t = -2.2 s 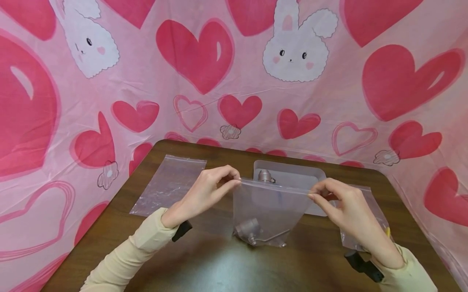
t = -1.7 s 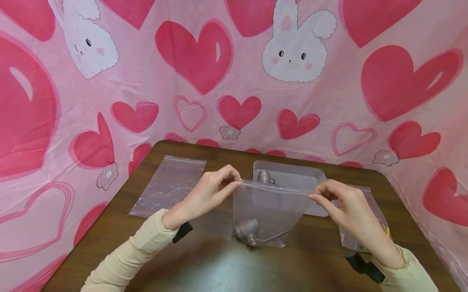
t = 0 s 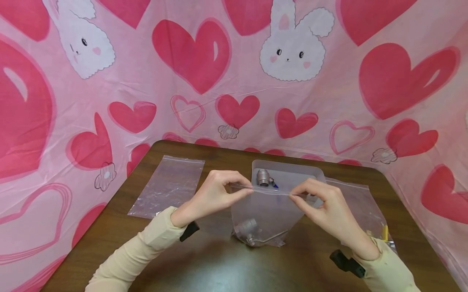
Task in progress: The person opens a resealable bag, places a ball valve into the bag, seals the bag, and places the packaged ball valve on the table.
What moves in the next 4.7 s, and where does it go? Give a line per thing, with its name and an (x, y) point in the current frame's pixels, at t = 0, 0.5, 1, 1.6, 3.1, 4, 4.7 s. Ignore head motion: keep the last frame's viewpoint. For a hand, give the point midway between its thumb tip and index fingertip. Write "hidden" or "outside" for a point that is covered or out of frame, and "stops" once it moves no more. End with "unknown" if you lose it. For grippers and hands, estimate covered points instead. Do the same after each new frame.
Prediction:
left hand: (253, 194) (253, 191) (260, 195) (266, 198) (251, 196) (246, 187) (245, 187)
right hand: (291, 201) (287, 199) (284, 199) (277, 199) (289, 201) (312, 201) (301, 215)

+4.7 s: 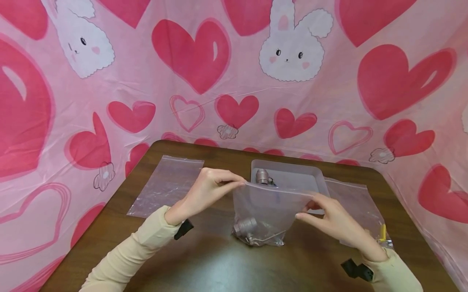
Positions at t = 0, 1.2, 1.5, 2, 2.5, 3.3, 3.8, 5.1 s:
clear resealable bag containing a silver ball valve: (266, 213) (262, 212) (260, 211) (257, 210) (247, 203) (233, 196) (229, 195) (227, 190)
left hand: (245, 187) (238, 185) (235, 184) (232, 184) (220, 171) (207, 159) (204, 159) (205, 165)
right hand: (301, 214) (278, 236) (277, 233) (272, 230) (265, 227) (256, 225) (253, 224) (246, 207)

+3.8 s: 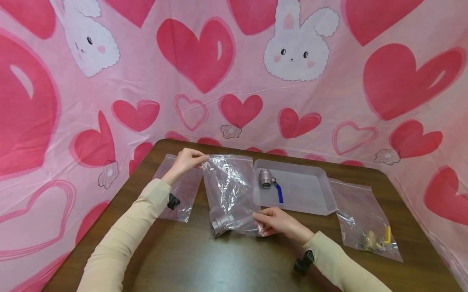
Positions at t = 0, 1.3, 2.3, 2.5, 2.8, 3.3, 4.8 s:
clear resealable bag containing a silver ball valve: (232, 195) (229, 190) (227, 191) (228, 190) (228, 187) stops
right hand: (256, 224) (249, 207) (247, 218) (246, 220) (243, 220) (242, 219) (241, 223)

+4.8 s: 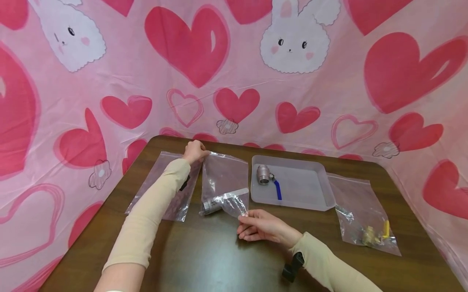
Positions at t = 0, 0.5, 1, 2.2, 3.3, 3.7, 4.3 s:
left hand: (206, 153) (205, 151) (204, 152) (211, 157) (168, 152) (158, 157) (159, 158)
right hand: (238, 223) (239, 224) (245, 227) (244, 231) (185, 226) (178, 220) (177, 217)

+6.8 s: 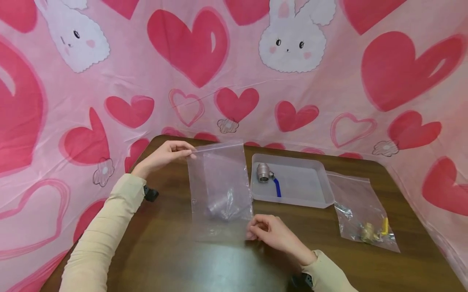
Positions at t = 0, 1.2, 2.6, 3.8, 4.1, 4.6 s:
empty clear resealable bag: (221, 191) (265, 214) (269, 229) stops
left hand: (192, 154) (241, 172) (250, 196) (254, 197) stops
right hand: (248, 234) (291, 234) (298, 206) (283, 208) (282, 207) (280, 210)

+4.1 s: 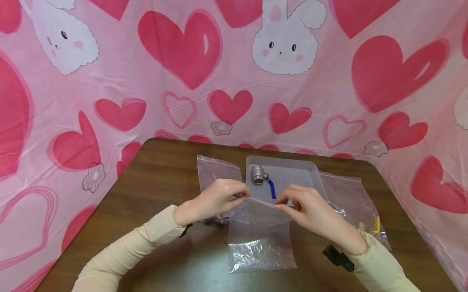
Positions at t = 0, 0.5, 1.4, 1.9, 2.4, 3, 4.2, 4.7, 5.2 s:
empty clear resealable bag: (261, 232) (260, 232) (259, 234) (258, 234) (256, 236) (255, 237) (246, 236) (249, 236) (252, 236)
left hand: (249, 201) (251, 202) (257, 206) stops
right hand: (277, 209) (275, 212) (273, 207) (271, 206) (267, 209) (265, 212) (266, 207) stops

